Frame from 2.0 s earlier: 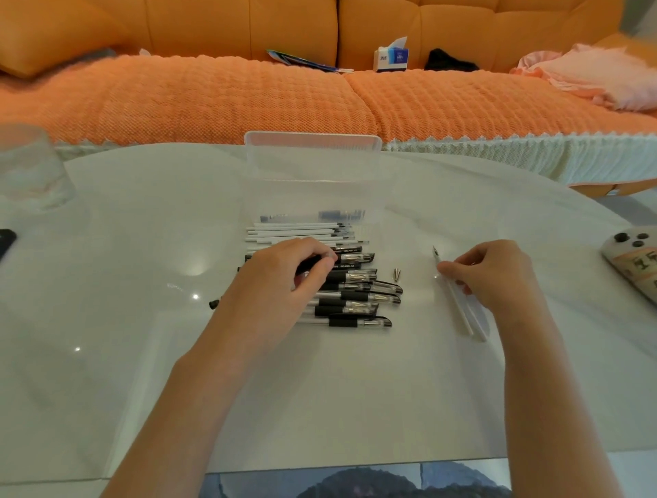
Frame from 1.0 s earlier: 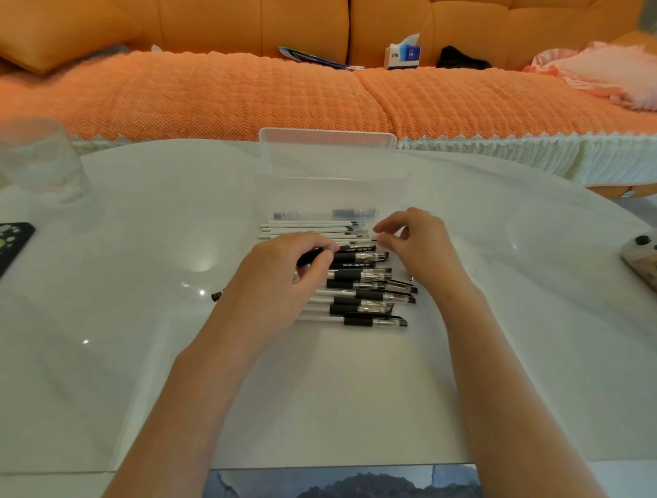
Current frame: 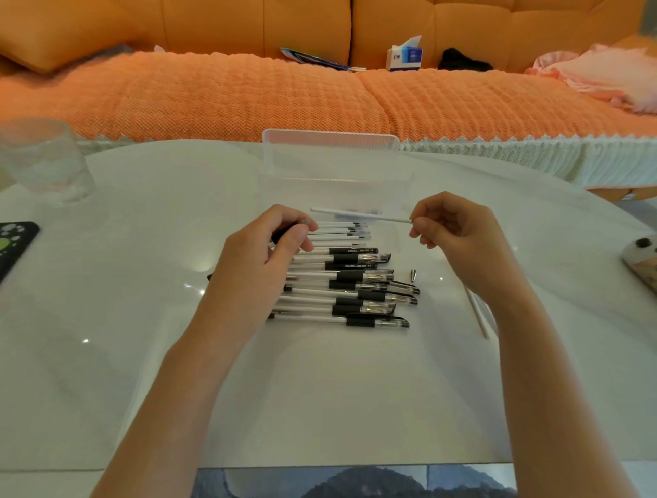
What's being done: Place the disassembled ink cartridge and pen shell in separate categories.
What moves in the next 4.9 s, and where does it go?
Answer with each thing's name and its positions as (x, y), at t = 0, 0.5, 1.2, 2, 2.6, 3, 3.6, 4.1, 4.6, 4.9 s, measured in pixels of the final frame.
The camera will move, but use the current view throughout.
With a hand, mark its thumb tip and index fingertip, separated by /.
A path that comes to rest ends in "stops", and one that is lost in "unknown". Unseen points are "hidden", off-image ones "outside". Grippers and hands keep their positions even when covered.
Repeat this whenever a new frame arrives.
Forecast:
clear pen barrel with black grip: (259, 246) (255, 249) (285, 276) (292, 280) (291, 278) (292, 280) (290, 277) stops
white ink refill: (362, 215) (363, 231) hidden hidden hidden hidden hidden hidden hidden hidden
left hand: (306, 224)/(324, 228) (307, 236)/(320, 230) (356, 256)/(351, 252) (362, 252)/(362, 262) (363, 253)/(365, 264) (363, 256)/(365, 267) (357, 256)/(354, 261) stops
right hand: (417, 223)/(412, 221) (421, 231)/(411, 229) (359, 241)/(356, 249) (366, 251)/(364, 256) (369, 255)/(364, 256) (365, 257)/(361, 263) (470, 257)/(466, 256) (476, 264)/(468, 265) (477, 254)/(467, 257) (474, 265)/(463, 266)

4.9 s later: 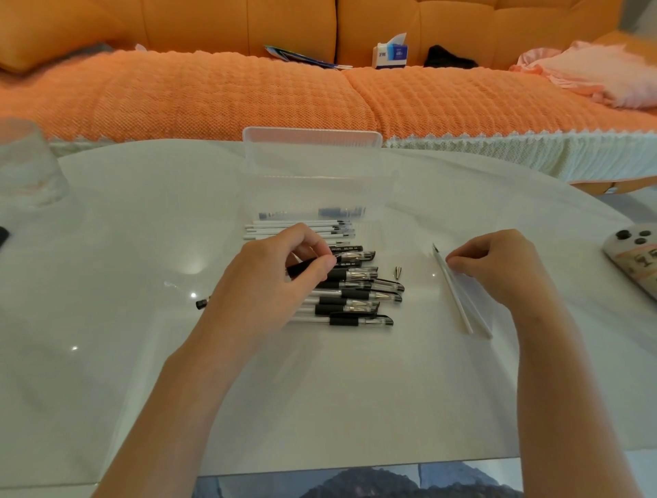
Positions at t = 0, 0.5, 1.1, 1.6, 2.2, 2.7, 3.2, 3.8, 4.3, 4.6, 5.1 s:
clear pen barrel with black grip: (265, 279) (264, 279) (268, 278) (272, 277) (278, 277) (279, 277) (287, 271) (292, 265) (291, 257) stops
silver pen tip cone: (397, 273) (397, 273) (391, 255) (356, 254) (346, 259) (342, 266) (351, 255) (358, 247) (362, 239) (360, 236) (360, 243)
clear pen cap with black clip: (388, 284) (388, 284) (388, 284) (388, 284) (388, 284) (388, 284) (388, 284) (388, 284) (388, 284) (388, 284) (415, 253)
left hand: (336, 257)/(334, 260) (336, 256)/(334, 259) (335, 262)/(337, 256) (339, 262)/(343, 255) (347, 264)/(338, 241) (346, 273)/(337, 242) (335, 265)/(330, 264) (334, 259)/(329, 254) (320, 253)/(322, 257) (315, 251)/(318, 253) (316, 257)/(314, 255)
right hand: (458, 261)/(447, 262) (423, 251)/(428, 254) (389, 252)/(393, 251) (354, 257)/(356, 250) (344, 242)/(339, 248) (337, 260)/(337, 260) (347, 239)/(351, 259) (355, 229)/(357, 251) (381, 226)/(377, 253) (387, 285)/(384, 280) (416, 265)/(415, 252)

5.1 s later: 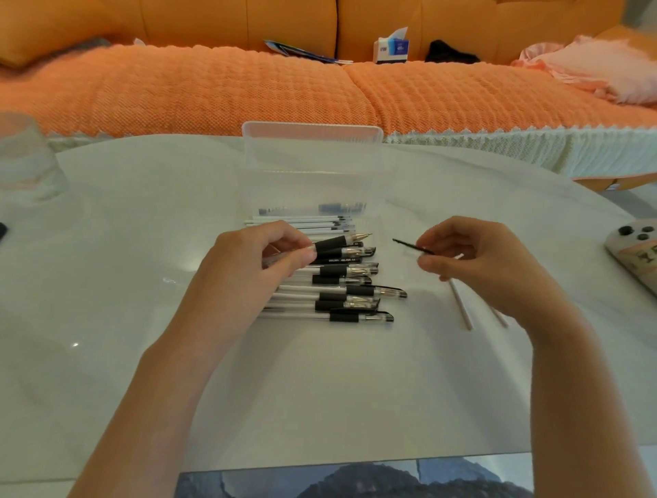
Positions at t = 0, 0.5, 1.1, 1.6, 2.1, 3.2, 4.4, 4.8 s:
clear pen barrel with black grip: (287, 254) (292, 259) (292, 257) (283, 224) (293, 153) hidden hidden hidden
clear pen barrel with black grip: hidden hidden hidden (309, 271) (305, 267) (299, 249) (282, 265) (286, 268)
clear pen cap with black clip: (416, 249) (378, 245) (367, 249) (355, 211) (352, 155) hidden hidden hidden
clear pen cap with black clip: hidden hidden hidden (360, 269) (361, 270) (364, 238) (395, 262) (377, 276)
left hand: (316, 252)/(314, 251) (324, 256)/(324, 256) (320, 250)/(328, 256) (313, 220)/(312, 217) (314, 152)/(315, 149) (361, 241)/(360, 235) (353, 257)/(339, 243) (344, 264)/(338, 250)
right hand: (416, 261)/(416, 247) (381, 248)/(374, 241) (369, 256)/(364, 245) (369, 260)/(369, 250) (364, 271)/(359, 267) (374, 233)/(367, 232) (390, 263)/(387, 257) (382, 277)/(382, 273)

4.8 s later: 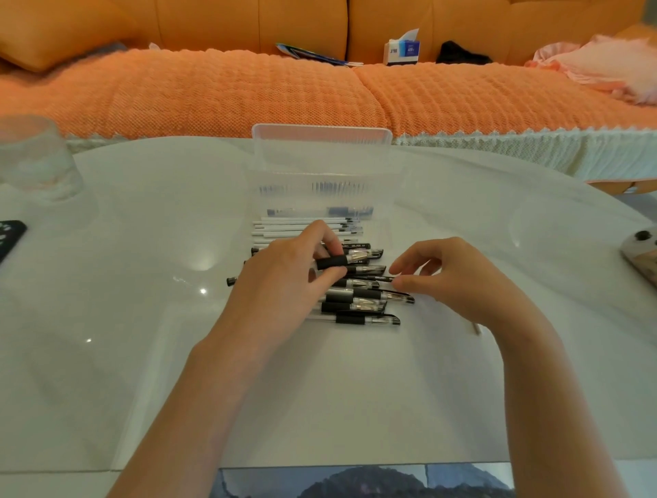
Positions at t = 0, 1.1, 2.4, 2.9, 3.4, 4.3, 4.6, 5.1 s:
clear pen barrel with black grip: (293, 269) (307, 268) stops
white ink refill: hidden hidden hidden hidden hidden (369, 237) (405, 217) (450, 285)
silver pen tip cone: (358, 258) (368, 265) (371, 259) (376, 256) (393, 258) hidden hidden hidden
clear pen cap with black clip: (384, 278) (391, 291) stops
left hand: (350, 266)/(345, 252) (352, 272)/(348, 251) (354, 261)/(353, 237) (358, 271)/(349, 254) (339, 254)/(338, 260) (347, 255)/(346, 256) (345, 254)/(342, 258) (343, 259)/(342, 261)
right hand: (389, 279)/(389, 275) (360, 269)/(360, 262) (364, 258)/(366, 259) (369, 261)/(371, 250) (388, 254)/(391, 256) (380, 229)/(372, 229) (451, 184)/(434, 191) (442, 227)/(438, 239)

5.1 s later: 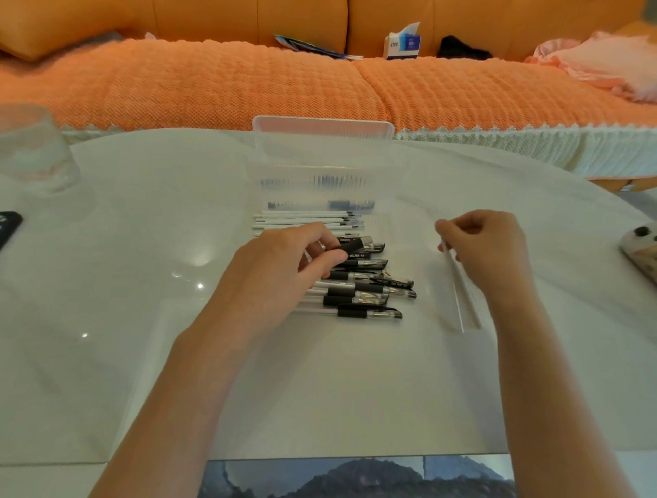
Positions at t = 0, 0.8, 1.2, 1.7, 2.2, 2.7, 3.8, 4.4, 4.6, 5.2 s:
clear pen barrel with black grip: (310, 261) (275, 255) (270, 258) (268, 260) (255, 250) (244, 241) (249, 238) (262, 256) (264, 257) (258, 262)
white ink refill: (453, 279) (440, 293) stops
white ink refill: hidden (306, 227) (306, 227) (302, 228) (320, 213) (338, 191) (329, 224) (323, 233) hidden hidden
left hand: (346, 252)/(345, 254) (310, 236)/(308, 242) (305, 240)/(303, 247) (304, 240)/(302, 247) (288, 225)/(288, 226) (269, 217)/(270, 218) (286, 234)/(287, 228) (326, 239)/(324, 232) (329, 242)/(329, 228) (327, 237)/(328, 239)
right hand: (444, 221)/(440, 233) (357, 222)/(348, 223) (356, 229)/(348, 226) (352, 233)/(348, 230) (376, 206)/(373, 206) (402, 197)/(396, 195) (373, 215)/(369, 216) (334, 226)/(333, 228) (332, 229)/(334, 235) (333, 237)/(334, 233)

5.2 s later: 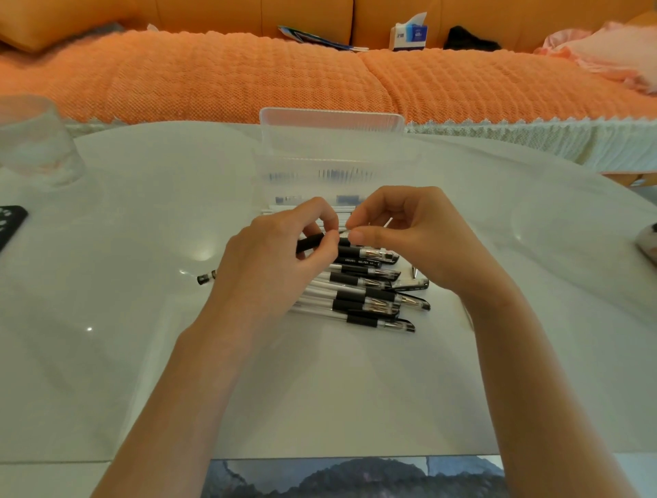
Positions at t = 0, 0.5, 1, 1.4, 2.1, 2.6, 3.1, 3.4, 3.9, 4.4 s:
clear pen barrel with black grip: (269, 257) (263, 254) (261, 254) (260, 254) (269, 251) (275, 252) (279, 253) (278, 252) (278, 253) (286, 258)
silver pen tip cone: (413, 271) (413, 271) (413, 271) (413, 271) (386, 231) (355, 239) (350, 241) (347, 240) (347, 242) (353, 235)
left hand: (340, 232)/(341, 234) (331, 231)/(331, 232) (331, 232)/(329, 235) (330, 231)/(328, 234) (336, 240)/(338, 234) (342, 246)/(345, 234) (348, 248)/(341, 228) (347, 249)/(340, 232) (346, 254)/(339, 229) (331, 228)/(340, 237)
right hand: (345, 232)/(346, 227) (432, 249)/(425, 245) (438, 243)/(427, 241) (407, 263)/(419, 270) (386, 237)/(384, 228) (359, 236)/(351, 228) (348, 220)/(342, 235) (346, 226)/(346, 248) (347, 219)/(345, 237) (351, 224)/(350, 231)

